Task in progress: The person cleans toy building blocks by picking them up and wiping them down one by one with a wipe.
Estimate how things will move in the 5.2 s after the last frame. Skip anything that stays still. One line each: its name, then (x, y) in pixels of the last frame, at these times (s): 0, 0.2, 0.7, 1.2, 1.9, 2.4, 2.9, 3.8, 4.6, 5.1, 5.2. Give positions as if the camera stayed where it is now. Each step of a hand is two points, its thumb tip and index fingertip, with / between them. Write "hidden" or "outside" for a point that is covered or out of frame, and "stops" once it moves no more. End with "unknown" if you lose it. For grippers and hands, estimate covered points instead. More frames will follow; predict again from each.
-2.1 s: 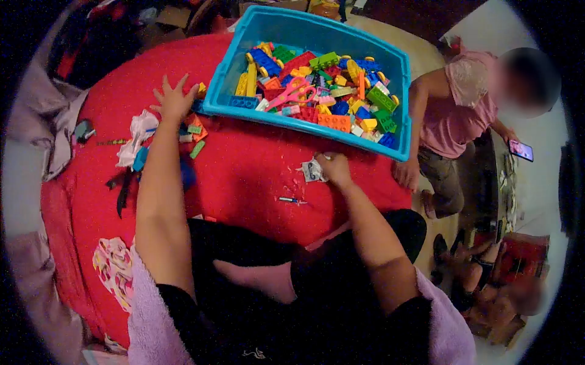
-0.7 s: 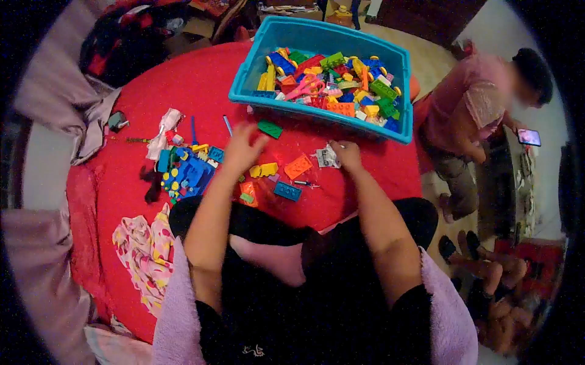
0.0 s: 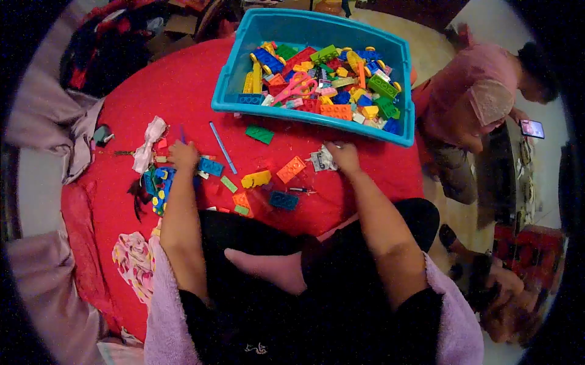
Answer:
white wipe: (328, 155) (328, 155) (328, 155) (329, 156) (329, 156) (331, 157) (340, 183) (369, 250) (401, 183) (351, 155) (342, 166)
large orange block: (292, 169) (292, 169) (292, 169) (292, 169) (292, 169) (292, 169) (292, 169) (292, 169) (294, 163) (296, 158) (295, 154)
light blue block: (210, 167) (237, 172) (280, 176) (280, 176) (280, 176) (280, 176) (280, 176) (280, 176) hidden hidden hidden
light blue stick: (223, 148) (223, 148) (248, 152) (235, 178) stops
dark blue stick: (182, 135) (211, 140) (279, 162) stops
left hand: (190, 143)/(176, 141) (223, 150)/(202, 147) (240, 126)/(231, 116) (225, 127)/(224, 131) (172, 147)/(172, 144) (245, 172)/(230, 158) (203, 151)/(198, 151) (358, 257)/(343, 246) (313, 182)/(311, 170) (280, 139)/(297, 138) (278, 136)/(297, 133)
right hand: (326, 144)/(331, 149) (327, 144)/(331, 150) (326, 143)/(330, 149) (327, 143)/(332, 148) (326, 144)/(333, 146) (328, 147)/(333, 151) (336, 193)/(344, 180) (377, 261)/(381, 253) (416, 191)/(412, 182) (356, 155)/(358, 146) (345, 205)/(333, 186)

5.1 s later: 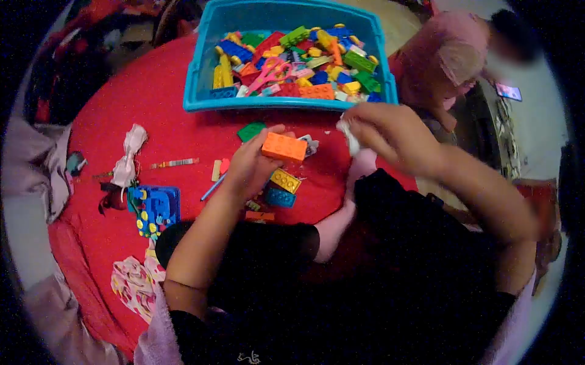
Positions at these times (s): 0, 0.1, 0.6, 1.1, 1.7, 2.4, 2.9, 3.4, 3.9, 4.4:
white wipe: (348, 135) (350, 148) (442, 238) (296, 144) (310, 137) (318, 125) (317, 120) (301, 136) (300, 143) (297, 143)
large orange block: (284, 147) (286, 143) (274, 134) (298, 170) (286, 161) (284, 157) (289, 161) (286, 165) (290, 168) (289, 170)
left hand: (264, 130)/(281, 126) (262, 126)/(281, 120) (274, 142)/(267, 116) (303, 179)/(297, 145) (297, 178)/(287, 144) (289, 176)/(278, 141) (297, 180)/(289, 145) (298, 183)/(290, 149) (302, 184)/(297, 152) (301, 186)/(293, 156)
right hand: (354, 135)/(353, 125) (360, 191)/(344, 172) (361, 146)/(349, 130) (312, 171)/(297, 156) (329, 169)/(308, 162) (327, 158)/(307, 146) (329, 161)/(303, 148) (320, 176)/(302, 168) (321, 183)/(303, 175) (321, 182)/(300, 176)

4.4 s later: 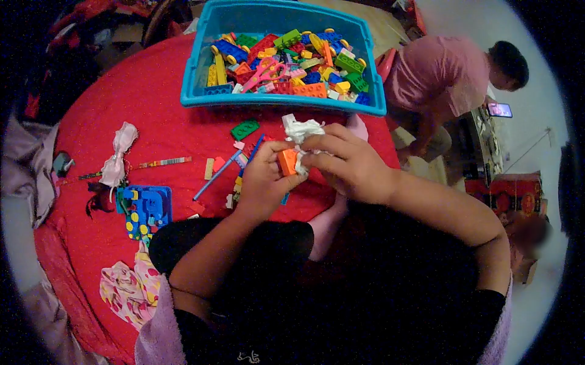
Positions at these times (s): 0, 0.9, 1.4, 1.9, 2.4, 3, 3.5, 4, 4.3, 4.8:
white wipe: (302, 133) (319, 161) (310, 156) (307, 164) (302, 155) (316, 167) (323, 167) (326, 155) (321, 136) (304, 136)
large orange block: (288, 162) (237, 83) stops
dark green block: (244, 130) (244, 130) (244, 130) (244, 130) (244, 130) (244, 130) (248, 128) (284, 133) (303, 157) (281, 149)
left hand: (303, 177)/(294, 148) (287, 155)/(262, 112) (294, 163)/(298, 147) (312, 170)/(304, 140) (297, 157)/(288, 137) (300, 159)/(303, 143) (265, 138)/(266, 120) (278, 134)/(277, 123) (300, 150)/(307, 133) (288, 155)/(278, 127)
right hand: (323, 171)/(306, 164) (325, 176)/(317, 166) (317, 179)/(312, 143) (321, 167)/(319, 152) (320, 159)/(310, 129) (318, 179)/(312, 159) (324, 176)/(316, 165) (325, 156)/(325, 154) (324, 152)/(321, 141) (307, 153)/(298, 142)

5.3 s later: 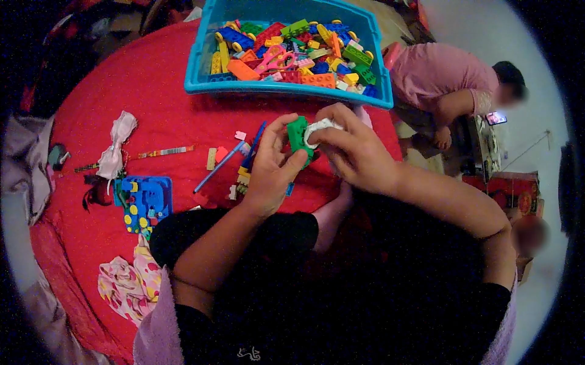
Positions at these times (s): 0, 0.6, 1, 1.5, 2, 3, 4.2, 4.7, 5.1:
white wipe: (322, 130) (334, 126) (326, 138) (325, 147) (330, 136) (335, 135) (330, 155) (339, 137) (323, 149)
dark green block: (299, 139) (302, 141) (295, 139) (294, 136) (297, 141) (302, 139) (267, 45) stops
light blue block: (269, 162) (269, 162) (269, 162) (269, 162) (269, 162) (269, 162) (269, 162) (301, 146) (300, 154)
left hand: (305, 150)/(291, 116) (307, 145)/(295, 118) (299, 143)/(286, 121) (289, 138)/(283, 118) (287, 142)/(287, 117) (288, 134)/(294, 119) (259, 100)/(255, 85) (299, 157)/(296, 137) (307, 164)/(311, 141)
right hand: (328, 150)/(314, 140) (340, 145)/(328, 134) (331, 160)/(317, 152) (333, 164)/(319, 158) (338, 155)/(323, 143) (335, 158)/(323, 148) (335, 170)/(326, 163) (341, 155)/(332, 145) (326, 164)/(318, 144)

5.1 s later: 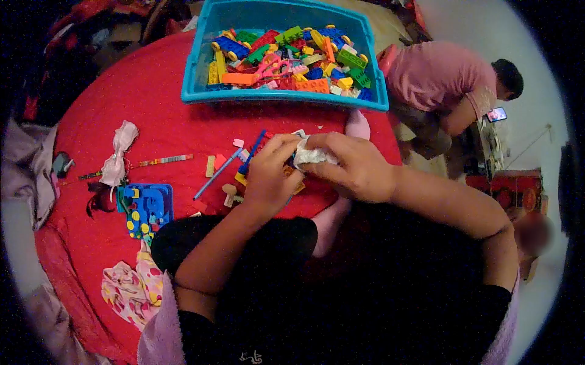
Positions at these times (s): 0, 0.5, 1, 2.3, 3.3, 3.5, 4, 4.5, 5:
white wipe: (314, 153) (332, 123) (329, 136) (333, 138) (338, 130) (341, 116) (314, 133) (334, 121) (331, 123)
light blue block: (292, 159) (295, 138) (294, 140) (315, 156) (303, 142) (305, 136) (296, 149) (306, 137) (293, 134)
left hand: (300, 169)/(303, 146) (294, 155)/(293, 129) (300, 158)/(288, 123) (313, 170)/(305, 134) (304, 159)/(287, 125) (305, 154)/(291, 120) (300, 159)/(285, 120) (302, 151)/(283, 114) (278, 133)/(285, 119)
right hand: (316, 168)/(308, 149) (335, 138)/(325, 124) (336, 157)/(319, 145) (340, 167)/(321, 156) (342, 152)/(327, 134) (349, 137)/(334, 113) (311, 157)/(310, 126) (340, 143)/(323, 116) (340, 147)/(317, 125)

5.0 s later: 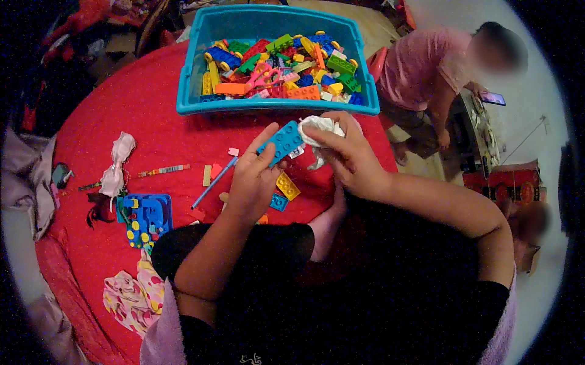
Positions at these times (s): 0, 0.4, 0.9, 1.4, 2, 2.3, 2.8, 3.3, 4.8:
white wipe: (320, 130) (322, 131) (335, 126) (334, 132) (340, 125) (329, 130) (320, 131) (319, 140) (313, 147)
light blue block: (282, 143) (293, 149) (307, 156) (249, 74) stops
yellow block: (288, 186) (288, 186) (288, 186) (288, 186) (303, 146) (316, 155) (301, 147) (302, 148) (293, 148)
left hand: (269, 142)/(277, 128) (279, 151)/(295, 139) (292, 157)/(303, 150) (257, 127)/(246, 104) (281, 141)/(294, 141) (299, 154)/(315, 144) (297, 154)/(297, 133) (295, 152)/(294, 134) (291, 151)/(291, 137)
right hand: (330, 153)/(307, 132) (331, 155)/(308, 137) (338, 141)/(324, 120) (338, 150)/(326, 130) (345, 143)/(332, 125) (339, 155)/(316, 135) (330, 155)/(312, 139) (328, 159)/(308, 151) (333, 170)/(311, 154)

